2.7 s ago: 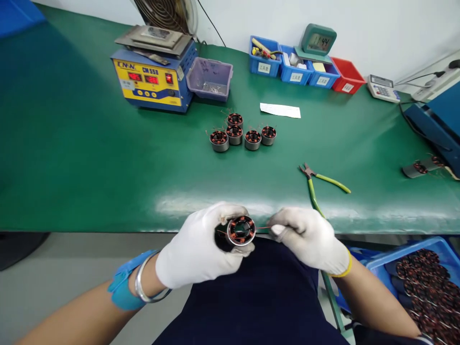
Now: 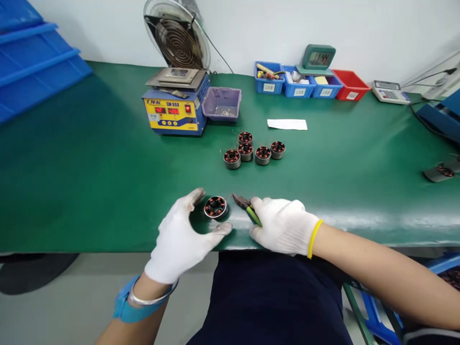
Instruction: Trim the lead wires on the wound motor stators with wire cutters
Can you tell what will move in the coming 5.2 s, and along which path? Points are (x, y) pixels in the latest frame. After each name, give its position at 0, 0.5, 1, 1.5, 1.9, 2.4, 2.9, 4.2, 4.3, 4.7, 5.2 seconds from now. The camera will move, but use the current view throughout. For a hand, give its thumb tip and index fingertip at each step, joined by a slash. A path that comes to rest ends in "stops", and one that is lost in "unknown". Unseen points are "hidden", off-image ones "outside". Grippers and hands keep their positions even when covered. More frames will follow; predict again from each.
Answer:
green-handled wire cutters: (249, 209) (270, 203) (270, 203) (302, 194) (309, 189) stops
copper-wound motor stator: (216, 209) (227, 211) (419, 164) stops
copper-wound motor stator: (231, 158) (231, 158) (231, 158) (229, 198) (243, 216) stops
right hand: (255, 226)/(255, 206) (223, 217)/(224, 209) (351, 196)/(360, 176) (313, 220)/(307, 208) (257, 240)/(259, 212) (237, 228)/(244, 205) (242, 223)/(244, 206) (263, 209)/(265, 215) (264, 221)/(258, 215) (257, 206)/(254, 209) (261, 204)/(261, 205)

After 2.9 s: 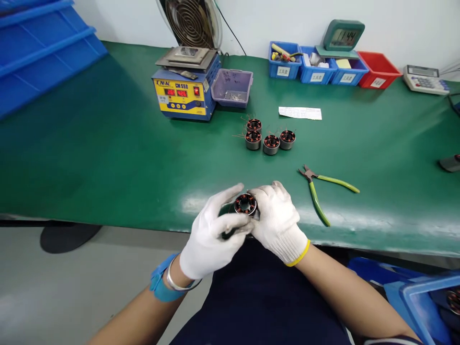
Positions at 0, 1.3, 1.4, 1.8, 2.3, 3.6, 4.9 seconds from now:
left hand: (245, 223)/(248, 218) (251, 211)/(248, 182) (250, 213)/(244, 175) (256, 212)/(241, 170) (255, 215)/(242, 173) (245, 218)/(247, 191) (254, 217)/(250, 198)
right hand: (244, 212)/(248, 195) (267, 200)/(268, 205) (267, 211)/(262, 206) (261, 196)/(258, 199) (266, 195)/(265, 196) (249, 223)/(246, 188) (257, 204)/(258, 214)

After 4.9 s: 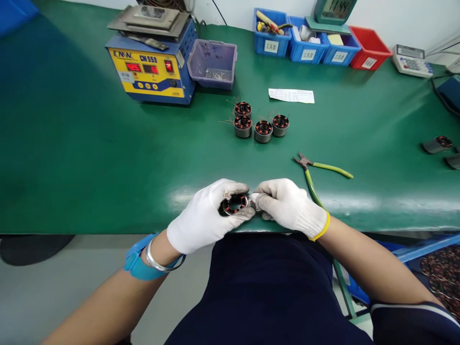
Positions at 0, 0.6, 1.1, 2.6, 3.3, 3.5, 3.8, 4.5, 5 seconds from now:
copper-wound motor stator: (235, 203) (236, 206) (239, 208) (242, 213) (247, 238) (255, 237) (256, 236) (257, 243) (251, 244)
left hand: (250, 211)/(244, 191) (246, 210)/(247, 196) (245, 210)/(248, 201) (234, 196)/(240, 180) (250, 270)/(247, 270) (230, 232)/(233, 226) (260, 238)/(263, 221) (257, 234)/(260, 234) (258, 265)/(256, 240)
right hand: (252, 197)/(254, 208) (255, 198)/(256, 208) (258, 201)/(261, 210) (256, 213)/(257, 221) (272, 230)/(271, 234) (272, 229)/(272, 239) (270, 233)/(272, 243) (273, 240)/(274, 250) (269, 245)/(272, 253)

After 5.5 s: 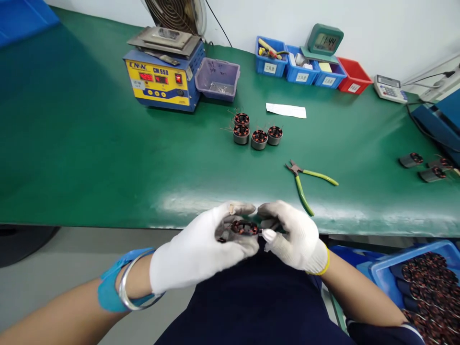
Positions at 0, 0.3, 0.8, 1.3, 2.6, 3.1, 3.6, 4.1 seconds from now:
green-handled wire cutters: (303, 179) (303, 179) (303, 179) (303, 179) (303, 179) (303, 179) (302, 180) (297, 169)
copper-wound motor stator: (244, 230) (243, 238) (243, 220) (252, 215) (207, 185) (205, 184) (196, 187) (206, 183)
left hand: (256, 238)/(256, 218) (245, 210)/(242, 251) (233, 197)/(249, 194) (243, 200)/(248, 202) (192, 175)/(191, 171) (209, 180)/(206, 180) (209, 180)/(209, 183) (213, 176)/(212, 182)
right hand: (263, 233)/(261, 214) (264, 235)/(262, 224) (262, 229)/(259, 224) (261, 231)/(258, 225) (307, 205)/(319, 170) (307, 213)/(308, 179) (310, 205)/(314, 172) (299, 182)/(300, 158)

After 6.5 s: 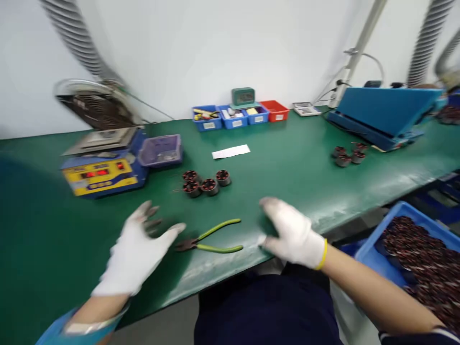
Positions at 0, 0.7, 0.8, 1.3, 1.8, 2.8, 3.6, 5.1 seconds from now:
green-handled wire cutters: (206, 241) (267, 200) stops
copper-wound motor stator: (192, 189) (183, 238) (185, 256) (182, 262) (187, 265) (186, 264) (181, 264) (184, 265)
left hand: (184, 216)/(150, 196) (195, 240)/(165, 207) (196, 260)/(160, 225) (194, 275)/(180, 243) (193, 269)/(185, 252) (193, 275)/(186, 250) (198, 280)/(164, 236) (202, 269)/(193, 251)
right hand: (263, 233)/(263, 200) (269, 219)/(268, 207) (263, 222)/(263, 204) (186, 262)/(178, 261) (198, 266)/(191, 267) (208, 250)/(200, 252) (184, 280)/(178, 266) (212, 263)/(205, 263)

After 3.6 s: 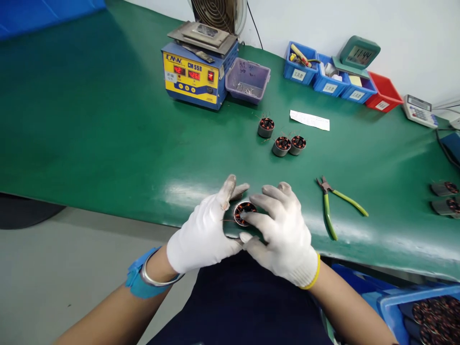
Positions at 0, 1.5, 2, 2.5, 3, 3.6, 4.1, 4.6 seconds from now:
left hand: (246, 232)/(237, 178) (252, 226)/(249, 205) (252, 227)/(247, 204) (255, 224)/(244, 205) (254, 222)/(241, 206) (244, 222)/(241, 203) (170, 190)/(174, 185) (182, 168)/(185, 113)
right hand: (246, 232)/(246, 216) (268, 229)/(264, 227) (265, 239)/(259, 233) (269, 226)/(266, 225) (261, 227)/(259, 228) (258, 223)/(255, 218) (258, 222)/(256, 216) (165, 305)/(188, 283)

